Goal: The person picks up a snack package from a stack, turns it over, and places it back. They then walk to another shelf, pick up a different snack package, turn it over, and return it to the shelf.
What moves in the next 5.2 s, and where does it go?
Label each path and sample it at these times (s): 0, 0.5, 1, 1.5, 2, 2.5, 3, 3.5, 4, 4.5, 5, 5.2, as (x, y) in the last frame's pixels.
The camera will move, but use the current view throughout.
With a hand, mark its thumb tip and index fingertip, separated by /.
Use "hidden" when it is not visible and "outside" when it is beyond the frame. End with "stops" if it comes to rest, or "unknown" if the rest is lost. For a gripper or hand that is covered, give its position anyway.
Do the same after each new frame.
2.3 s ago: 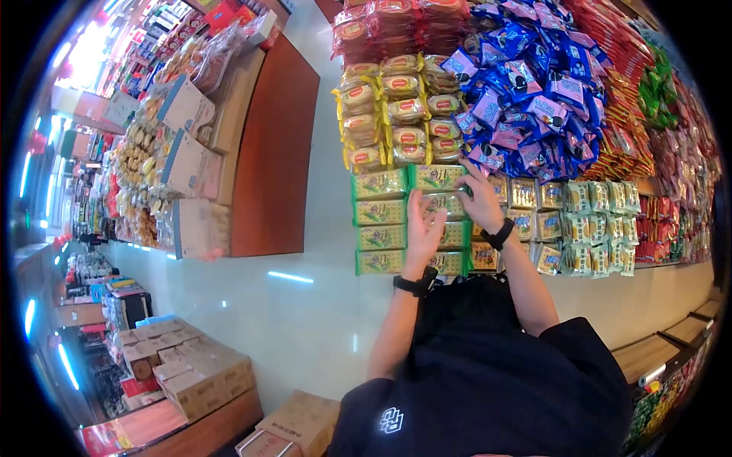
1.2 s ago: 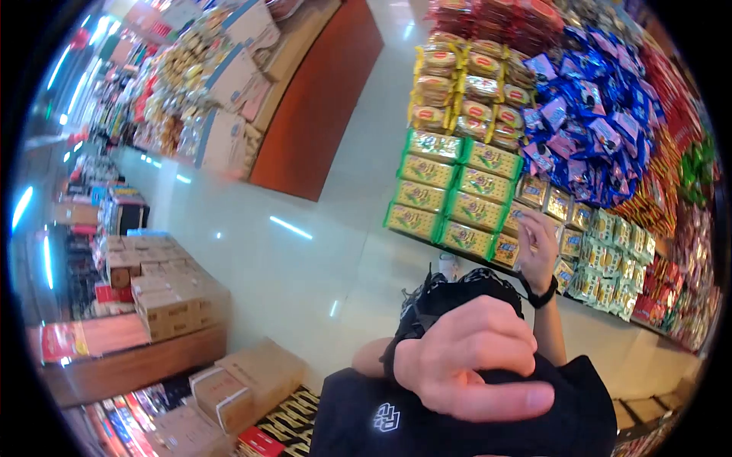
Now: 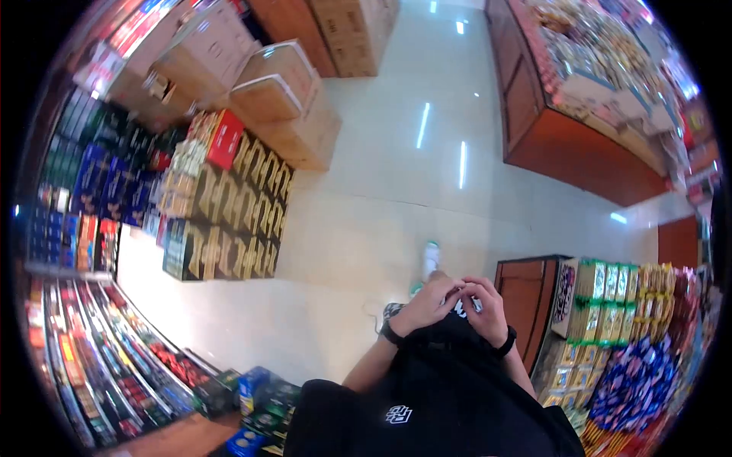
yellow cracker pack with blue logo: hidden (179, 205) (179, 205) (179, 205) (177, 205) (183, 210) (212, 189) (289, 209) (367, 258) (429, 309) (499, 322) (515, 336)
left hand: (459, 292)/(464, 282) (347, 265)/(346, 260) (265, 251)/(263, 247) (211, 228)/(204, 227) (176, 213)/(175, 214) (176, 217)/(176, 216) (199, 192)/(205, 201) (272, 206)/(274, 213) (355, 253)/(371, 238) (420, 290)/(434, 288) (505, 301)/(505, 300) (523, 317)/(524, 315)
right hand: (465, 296)/(463, 290) (353, 270)/(343, 260) (260, 249)/(251, 246) (214, 217)/(209, 211) (172, 205)/(169, 193) (176, 209)/(174, 202) (204, 194)/(206, 187) (280, 222)/(282, 219) (352, 282)/(352, 282) (410, 327)/(412, 329) (484, 335)/(488, 336) (500, 345)/(504, 346)

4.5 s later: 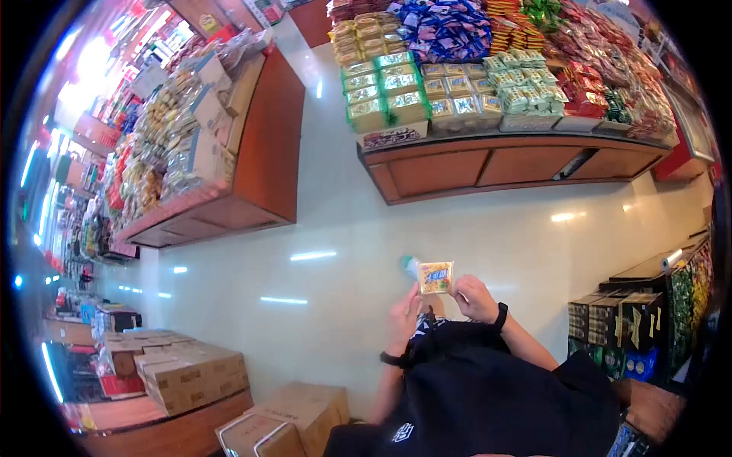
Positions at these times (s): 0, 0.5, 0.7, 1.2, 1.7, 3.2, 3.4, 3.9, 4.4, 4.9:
yellow cracker pack with blue logo: (436, 278) (429, 204) (436, 182) (456, 150) (480, 99) (488, 104) (487, 100) (486, 104) (486, 104) hidden
left hand: (418, 295)/(414, 281) (405, 208)/(405, 208) (414, 185)/(413, 183) (446, 152)/(441, 150) (474, 99)/(469, 97) (474, 117)/(466, 117) (472, 119)/(466, 120) (456, 160)/(448, 162) (472, 248)/(464, 251) (459, 334)/(454, 337)
right hand: (456, 293)/(456, 293) (442, 217)/(442, 214) (447, 196)/(447, 193) (470, 154)/(467, 145) (490, 103)/(489, 94) (492, 109)/(481, 99) (490, 108)/(479, 94) (466, 154)/(462, 154) (474, 242)/(471, 247) (447, 307)/(447, 310)

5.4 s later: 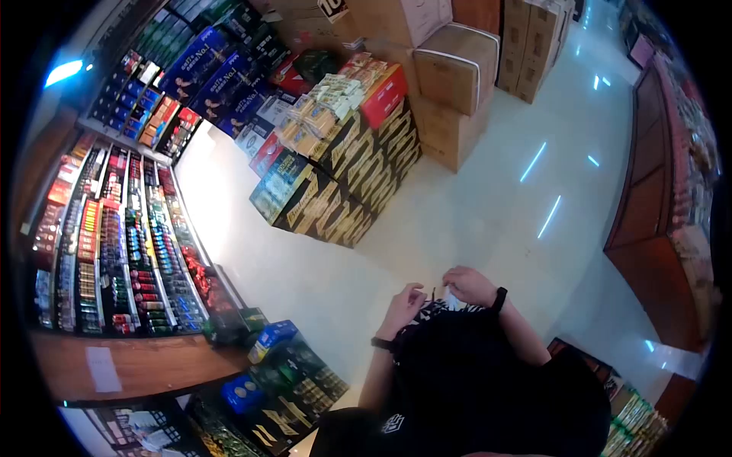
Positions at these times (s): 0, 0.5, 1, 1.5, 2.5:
yellow cracker pack with blue logo: (300, 139) (300, 139) (300, 139) (302, 142) (344, 170)
left hand: (427, 294)/(424, 285) (374, 223)/(368, 214) (303, 167)/(301, 165) (310, 161)/(314, 165) (339, 180)/(343, 188)
right hand: (454, 283)/(451, 281) (414, 237)/(399, 234) (326, 163)/(326, 148) (307, 149)/(316, 134) (350, 174)/(359, 176)

